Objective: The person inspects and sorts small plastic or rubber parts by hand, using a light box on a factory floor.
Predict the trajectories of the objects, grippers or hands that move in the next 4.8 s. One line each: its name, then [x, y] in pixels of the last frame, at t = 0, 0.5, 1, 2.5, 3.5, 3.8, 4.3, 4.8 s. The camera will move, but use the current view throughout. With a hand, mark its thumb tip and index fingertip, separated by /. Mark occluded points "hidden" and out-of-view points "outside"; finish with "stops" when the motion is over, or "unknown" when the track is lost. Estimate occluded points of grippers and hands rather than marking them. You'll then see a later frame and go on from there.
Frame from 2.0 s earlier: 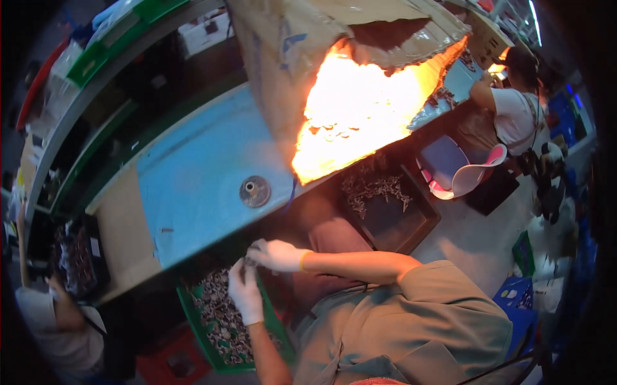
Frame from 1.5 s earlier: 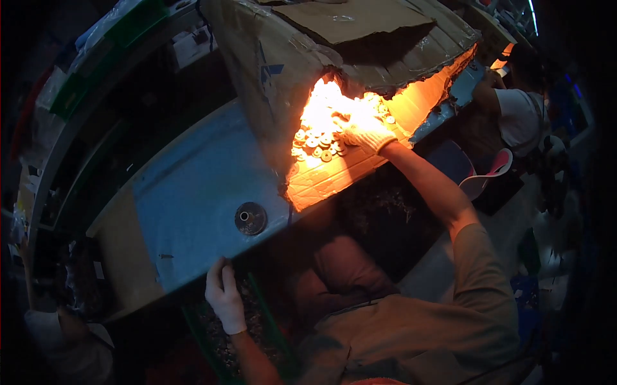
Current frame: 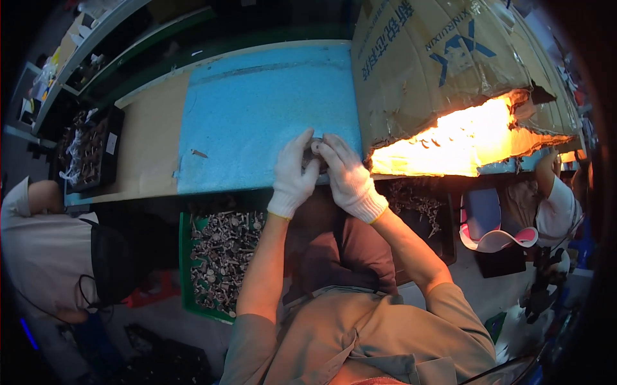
small brown plastic disc: [316, 147] [304, 143] [294, 147] hidden hidden hidden hidden hidden
small brown plastic figure part: hidden hidden hidden [312, 124] [270, 222] hidden hidden hidden
left hand: [315, 159]/[309, 131] [309, 144]/[302, 132] [300, 148]/[294, 135] [316, 132]/[299, 112] [262, 218]/[261, 211] [254, 212]/[246, 203] [264, 140]/[262, 132] [276, 131]/[272, 123]
right hand: [331, 168]/[322, 150] [422, 237]/[427, 234] [422, 224]/[431, 225] [328, 154]/[320, 124] [295, 224]/[300, 211] [420, 220]/[423, 220] [414, 224]/[420, 223] [463, 198]/[461, 196]

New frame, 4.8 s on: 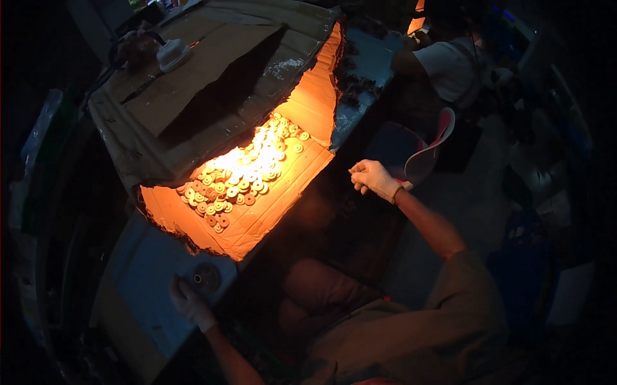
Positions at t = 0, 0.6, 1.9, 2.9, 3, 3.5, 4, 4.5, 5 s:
right hand: [352, 175]/[351, 173] [313, 151]/[315, 142] [261, 154]/[256, 146] [241, 150]/[247, 147] [245, 146]/[253, 144] [243, 150]/[245, 145] [201, 274]/[204, 267] [199, 270]/[205, 263] [244, 289]/[234, 282]

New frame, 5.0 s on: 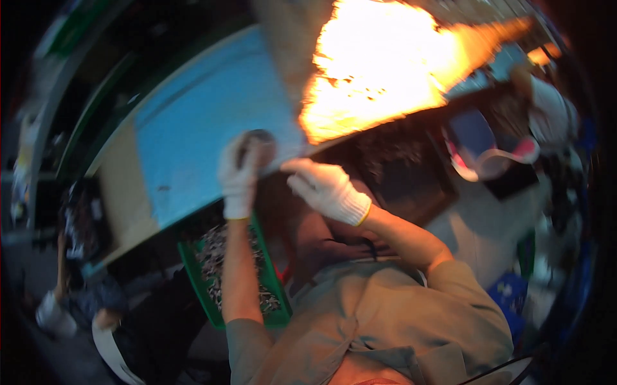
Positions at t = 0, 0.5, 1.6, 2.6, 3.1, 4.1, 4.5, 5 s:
small brown plastic figure part: hidden hidden [382, 183] [252, 134] hidden hidden hidden hidden
left hand: [252, 148]/[244, 135] [245, 150]/[236, 138] [247, 148]/[239, 139] [263, 148]/[252, 134] [245, 127]/[244, 112] [224, 267]/[213, 265] [235, 180]/[227, 168] [326, 166]/[324, 150]
right hand: [293, 179]/[287, 166] [373, 175]/[382, 164] [376, 184]/[384, 182] [254, 143]/[259, 122] [262, 154]/[254, 129] [309, 170]/[308, 161] [333, 47]/[333, 43] [350, 64]/[349, 56]

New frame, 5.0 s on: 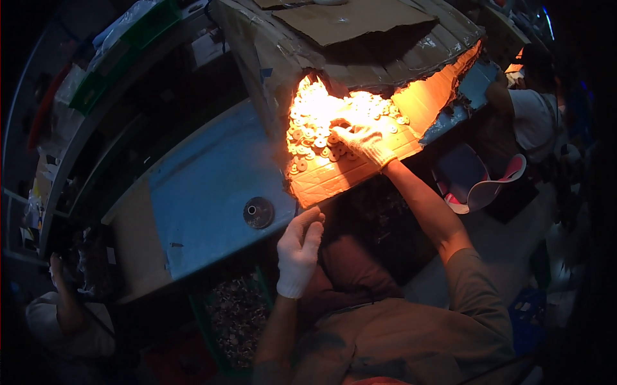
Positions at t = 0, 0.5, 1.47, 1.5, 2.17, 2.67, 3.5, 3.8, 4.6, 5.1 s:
small brown plastic figure part: hidden hidden hidden hidden hidden [393, 219] [258, 184] [250, 194] [257, 188] [260, 217]
left hand: [316, 226]/[315, 212] [311, 233]/[310, 222] [254, 217]/[245, 200] [252, 218]/[243, 201] [253, 211]/[245, 203] [257, 209]/[248, 200] [267, 204]/[260, 196] [264, 209]/[258, 200] [247, 186]/[250, 181] [236, 197]/[245, 188]
right hand: [334, 131]/[334, 123] [338, 126]/[339, 121] [257, 208]/[257, 200] [257, 212]/[256, 202] [380, 224]/[391, 218] [388, 228]/[390, 218] [251, 196]/[263, 180] [249, 203]/[261, 190] [271, 208]/[268, 190] [255, 203]/[256, 196]

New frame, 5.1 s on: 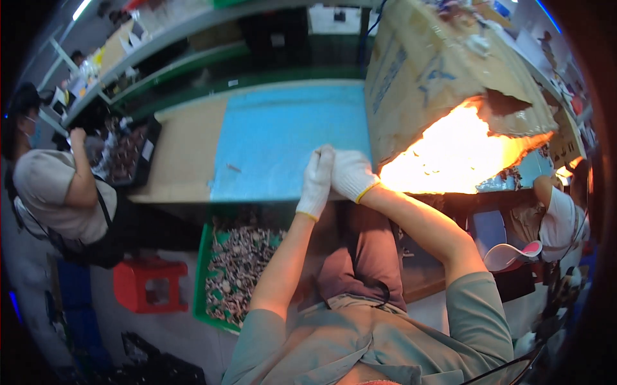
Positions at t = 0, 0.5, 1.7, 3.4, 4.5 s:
small brown plastic figure part: [338, 177] [329, 204] hidden hidden hidden
left hand: [329, 148]/[334, 147] [324, 188]/[334, 189] [336, 180]/[330, 163] [338, 174]/[322, 154] [341, 174]/[331, 160]
right hand: [334, 164]/[337, 159] [330, 176]/[337, 181] [417, 129]/[417, 121] [386, 226]/[384, 215] [395, 223]/[395, 214]

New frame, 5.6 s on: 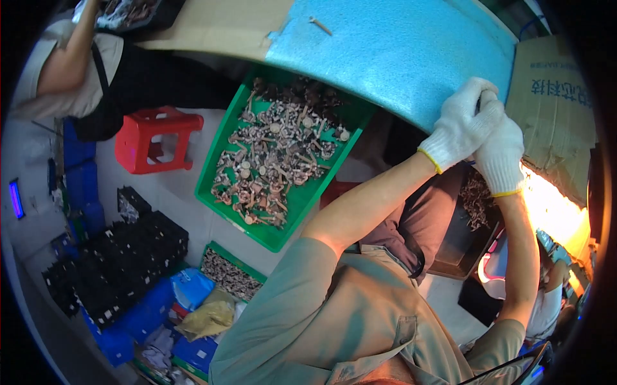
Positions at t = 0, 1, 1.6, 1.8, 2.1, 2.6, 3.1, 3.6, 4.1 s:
left hand: [494, 108]/[487, 89] [289, 156]/[281, 138] [442, 112]/[444, 90] [447, 113]/[453, 95] [449, 113]/[455, 98] [456, 118]/[463, 96] [448, 117]/[459, 92] [453, 106]/[452, 91] [452, 105]/[447, 88]
right hand: [467, 117]/[480, 105] [400, 186]/[397, 170] [533, 143]/[533, 141] [534, 143]/[536, 141] [531, 138]/[531, 133] [505, 175]/[505, 168] [463, 106]/[462, 106] [451, 182]/[455, 175] [466, 203]/[472, 204]

